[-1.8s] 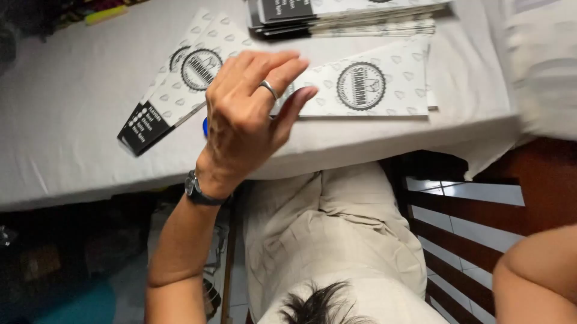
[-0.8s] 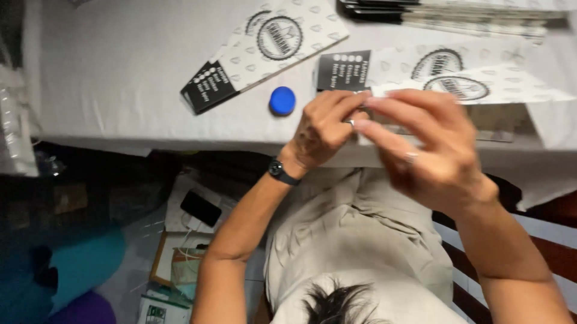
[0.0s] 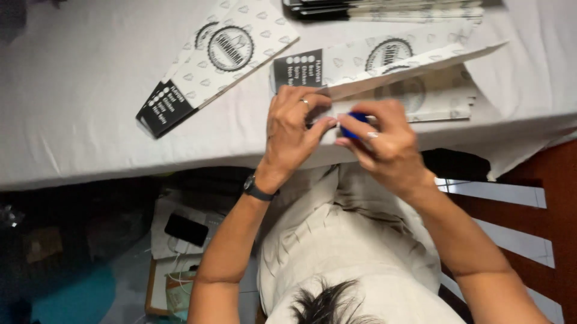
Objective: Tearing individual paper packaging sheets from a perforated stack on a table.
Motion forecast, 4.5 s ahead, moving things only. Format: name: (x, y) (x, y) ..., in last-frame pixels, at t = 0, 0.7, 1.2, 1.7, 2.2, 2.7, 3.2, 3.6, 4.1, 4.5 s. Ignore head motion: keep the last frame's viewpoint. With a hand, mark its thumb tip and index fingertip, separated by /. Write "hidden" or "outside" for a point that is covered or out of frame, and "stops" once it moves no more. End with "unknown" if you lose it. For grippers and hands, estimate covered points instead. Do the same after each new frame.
small round blue cap: (354, 126) (352, 126) (380, 128) (340, 119) (258, 124) (217, 116) stops
bundle of folded shawarma wrappers: (386, 86) (390, 84) (382, 91) (384, 91) (381, 92) (386, 92) (383, 89) (380, 105) (380, 114) (471, 146)
single printed shawarma wrapper: hidden hidden hidden hidden hidden hidden hidden hidden (382, 81) (398, 45)
left hand: (333, 116)/(328, 104) (331, 120)/(322, 105) (333, 120)/(325, 110) (364, 133)/(356, 125) (272, 132)/(274, 132) (331, 121)/(323, 103) (328, 109)/(328, 105) (344, 97)/(336, 92) (357, 102)/(340, 99) (321, 11)/(329, 25)
right hand: (337, 139)/(339, 117) (341, 133)/(347, 121) (365, 134)/(391, 104) (363, 134)/(369, 122) (373, 130)/(377, 127) (373, 127)/(372, 125) (382, 120)/(383, 114) (387, 96)/(390, 78) (381, 95)/(398, 76) (496, 176)/(492, 174)

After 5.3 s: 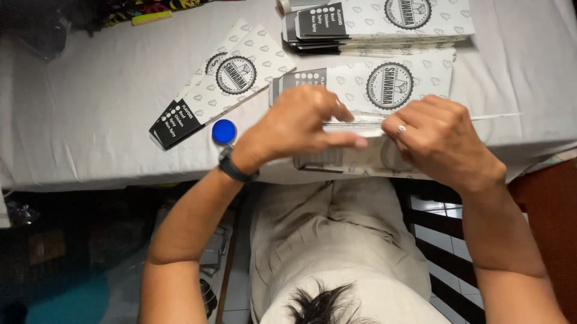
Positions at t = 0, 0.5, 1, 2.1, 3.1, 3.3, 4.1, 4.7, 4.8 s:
bundle of folded shawarma wrappers: (374, 144) (369, 141) (371, 146) (402, 169) (376, 166) (369, 159) (399, 150) (379, 148) (376, 149)
single printed shawarma wrapper: hidden hidden (369, 114) (373, 79) (374, 77) (373, 81) stops
left hand: (359, 141)/(348, 122) (346, 126)/(341, 120) (354, 138)/(344, 128) (364, 114)/(352, 107) (314, 103)/(322, 77) (312, 98)/(322, 76) (360, 105)/(350, 98) (353, 130)/(347, 125) (355, 133)/(347, 129)
right hand: (402, 116)/(398, 133) (369, 121)/(373, 107) (370, 126)/(380, 111) (417, 156)/(420, 173) (379, 152)/(367, 134) (371, 156)/(371, 141) (430, 152)/(433, 138) (373, 137)/(380, 118) (371, 139)/(382, 116)

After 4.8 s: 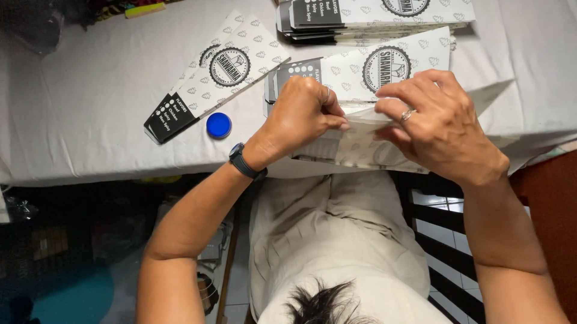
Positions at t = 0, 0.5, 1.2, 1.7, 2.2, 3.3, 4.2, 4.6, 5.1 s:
bundle of folded shawarma wrappers: (374, 142) (369, 144) (434, 231) (387, 174) (357, 170) (428, 162) (403, 158) (376, 165) (376, 162)
single printed shawarma wrapper: hidden (367, 119) (379, 76) (374, 78) (372, 77) (366, 86) (368, 93) stops
left hand: (353, 126)/(344, 122) (355, 135)/(339, 128) (328, 38)/(318, 41) (329, 92)/(323, 73) (329, 96)/(319, 58) (314, 98)/(314, 101) (338, 111)/(329, 108) (357, 151)/(343, 155) (352, 149)/(346, 146)
right hand: (369, 132)/(380, 108) (366, 135)/(379, 111) (436, 245)/(437, 264) (398, 168)/(397, 170) (359, 150)/(351, 124) (461, 161)/(471, 163) (438, 165)/(433, 153) (394, 154)/(390, 151) (382, 146)/(377, 140)

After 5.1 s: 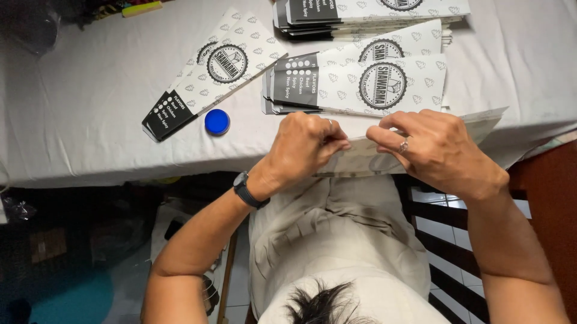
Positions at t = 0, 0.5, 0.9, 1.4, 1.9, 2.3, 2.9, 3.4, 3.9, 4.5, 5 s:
bundle of folded shawarma wrappers: (374, 157) (368, 150) (410, 238) (395, 192) (385, 168) (445, 187) (428, 198) (405, 172) (403, 161) (477, 154) (405, 161)
single printed shawarma wrapper: hidden (367, 130) (375, 68) (370, 67) (368, 73) (365, 75) (371, 74) (367, 81) (365, 81) (364, 86) (364, 86)
left hand: (350, 144)/(344, 141) (352, 133)/(343, 131) (333, 16)/(317, 17) (323, 86)/(317, 75) (316, 96)/(309, 58) (298, 97)/(297, 52) (353, 113)/(352, 71) (348, 126)/(351, 90) (333, 103)/(334, 67) (334, 102)/(336, 62) (367, 152)/(360, 148)
right hand: (380, 140)/(375, 134) (370, 153)/(388, 136) (425, 268)/(415, 266) (419, 183)/(401, 191) (373, 161)/(351, 101) (443, 173)/(438, 111) (443, 189)/(436, 173) (399, 161)/(372, 87) (397, 158)/(367, 76) (481, 152)/(456, 81) (392, 155)/(396, 145)

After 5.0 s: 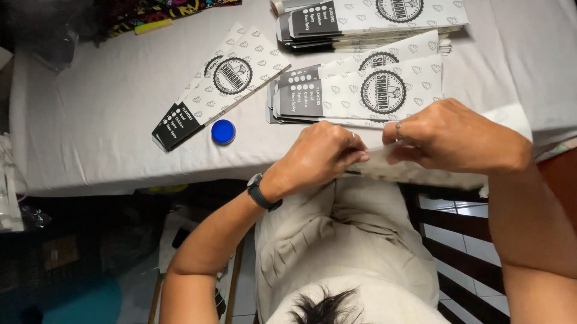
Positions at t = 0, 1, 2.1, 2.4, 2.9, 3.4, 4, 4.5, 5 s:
bundle of folded shawarma wrappers: (406, 167) (423, 225) (386, 181) (374, 176) (368, 175) (410, 231) (392, 203) (381, 189) (368, 174)
single printed shawarma wrapper: hidden (353, 63) (359, 90) (359, 90) (359, 90) hidden hidden hidden hidden
single printed shawarma wrapper: hidden hidden hidden hidden (369, 153) (368, 80) (359, 88) (356, 93) (353, 90)
left hand: (368, 159)/(361, 155) (310, 42)/(304, 48) (362, 162)/(359, 155) (356, 162)/(350, 161) (357, 161)/(348, 155) (328, 40)/(313, 46) (340, 109)/(324, 99) (338, 109)/(345, 76) (347, 166)/(344, 167)
right hand: (393, 162)/(396, 152) (444, 250)/(445, 246) (392, 172)/(400, 167) (385, 171)/(381, 148) (375, 172)/(387, 160) (425, 254)/(430, 259) (428, 194)/(415, 210) (406, 181)/(402, 190) (376, 169)/(378, 156)

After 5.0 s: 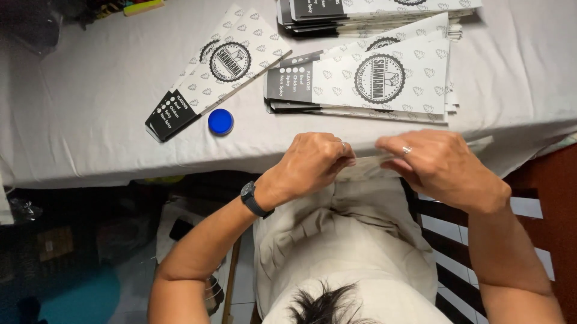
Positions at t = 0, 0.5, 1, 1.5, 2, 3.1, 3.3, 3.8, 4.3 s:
bundle of folded shawarma wrappers: (371, 167) (367, 176) (388, 215) (384, 220) (381, 208) (368, 175) (370, 176) (389, 226) (379, 202)
single printed shawarma wrapper: hidden (369, 157) (369, 74) (361, 56) (357, 66) (354, 69) (354, 69) hidden hidden
single printed shawarma wrapper: hidden hidden hidden hidden hidden hidden (374, 158) (371, 53) (363, 64)
left hand: (350, 159)/(347, 160) (359, 172)/(349, 165) (331, 28)/(314, 36) (309, 31)/(310, 43) (336, 87)/(338, 60) (359, 173)/(350, 168) (364, 172)/(348, 166) (320, 11)/outside (338, 83)/(323, 81)
right hand: (380, 163)/(383, 150) (376, 167)/(384, 152) (413, 252)/(412, 249) (423, 209)/(404, 224) (406, 203)/(400, 215) (377, 173)/(382, 155) (376, 170)/(391, 161) (404, 244)/(404, 244) (414, 191)/(394, 202)

